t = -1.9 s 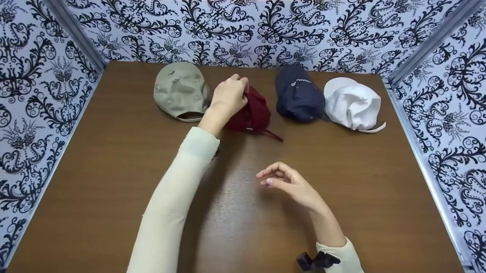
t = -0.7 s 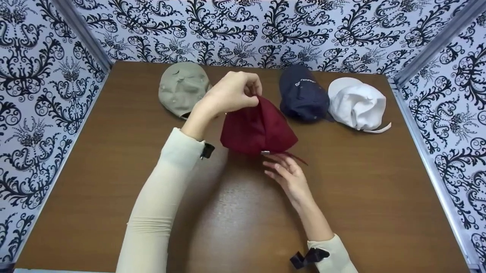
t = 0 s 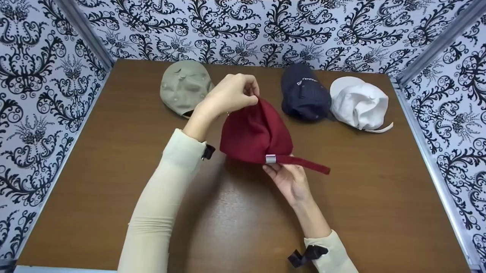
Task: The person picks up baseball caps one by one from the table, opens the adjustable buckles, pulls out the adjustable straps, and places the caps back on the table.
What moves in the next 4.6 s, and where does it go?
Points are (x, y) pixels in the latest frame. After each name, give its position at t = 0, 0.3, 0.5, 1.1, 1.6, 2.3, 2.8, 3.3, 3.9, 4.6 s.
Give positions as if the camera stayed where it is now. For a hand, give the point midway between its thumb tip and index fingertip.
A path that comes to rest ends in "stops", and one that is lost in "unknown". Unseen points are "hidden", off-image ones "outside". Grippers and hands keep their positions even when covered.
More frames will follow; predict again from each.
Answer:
red baseball cap: (257, 133) (258, 133) (259, 132) (262, 122) (261, 124) stops
left hand: (257, 100) (261, 99) (263, 98) (267, 143) (272, 153) (270, 152) (268, 152) (273, 170) (265, 155) (265, 153)

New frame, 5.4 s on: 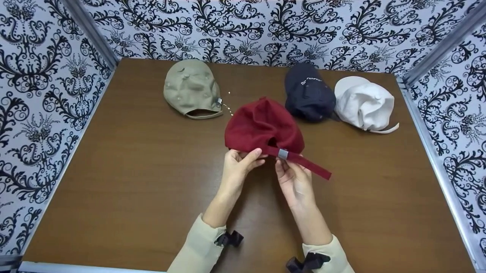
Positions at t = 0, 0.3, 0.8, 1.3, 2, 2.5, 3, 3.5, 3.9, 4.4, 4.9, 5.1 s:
red baseball cap: (264, 127) (263, 126) (261, 126) (259, 125) (260, 125) (264, 147) (266, 149) (265, 149) (262, 140) (263, 139) (258, 138) (256, 138)
left hand: (260, 151) (256, 150) (247, 148) (237, 145) (232, 148) (240, 155) (258, 127) (258, 128) (256, 116) stops
right hand: (289, 157) (292, 156) (295, 155) (300, 153) (300, 156) (300, 157) (297, 161) (292, 164) (292, 165) (282, 165) (260, 159) (255, 165)

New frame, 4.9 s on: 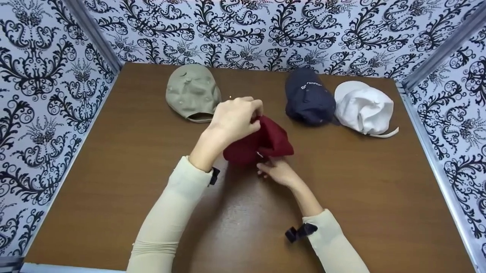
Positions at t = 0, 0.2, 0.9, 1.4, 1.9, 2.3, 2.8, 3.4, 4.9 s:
red baseball cap: (258, 141) (256, 141) (261, 120) (258, 104) (256, 94) (255, 93) (251, 92) stops
navy baseball cap: (310, 97) (310, 97) (310, 97) (310, 97) (310, 97) (310, 97) (310, 97) (310, 97) (296, 126)
left hand: (259, 120) (256, 117) (255, 113) (251, 99) (258, 97) (256, 110) (253, 134) (256, 151) (259, 162)
right hand: (260, 162) (256, 168) (259, 169) (266, 165) (277, 163) (293, 156) (309, 136) (324, 108) (311, 106)

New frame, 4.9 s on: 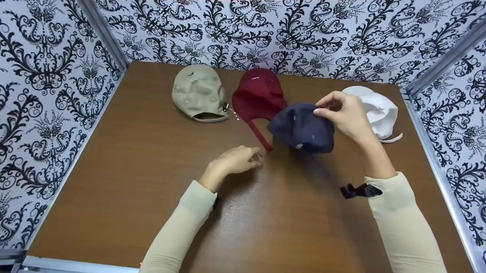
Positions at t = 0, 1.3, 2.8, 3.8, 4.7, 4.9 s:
navy baseball cap: (302, 128) (287, 135) (269, 126) stops
left hand: (263, 163) (279, 146) (268, 136) (270, 144) (280, 146) (279, 147)
right hand: (317, 109) (308, 113) (279, 151) (288, 151) (285, 151) (284, 151)

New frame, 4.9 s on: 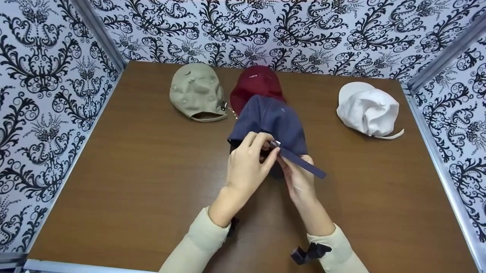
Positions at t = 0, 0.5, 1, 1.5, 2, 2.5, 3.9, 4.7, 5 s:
left hand: (277, 146) (273, 150) (268, 147) (275, 159) (276, 154) (264, 150) (255, 148) (245, 143) (241, 142)
right hand: (282, 151) (281, 151) (282, 152) (288, 150) (290, 151) (288, 152) (293, 155) (300, 154) (301, 157)

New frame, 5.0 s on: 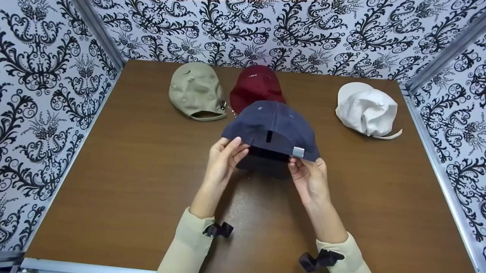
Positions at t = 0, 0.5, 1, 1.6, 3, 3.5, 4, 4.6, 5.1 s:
navy baseball cap: (271, 133) (271, 133) (270, 133) (269, 133) (267, 136) (263, 146) (260, 160) (260, 169) (214, 162)
left hand: (241, 141) (235, 139) (231, 138) (231, 137) (238, 185) (245, 126) (243, 132) (241, 149) (198, 136)
right hand: (301, 156) (303, 158) (304, 159) (305, 158) (299, 165) (293, 173) (291, 175) (289, 176) (281, 177)

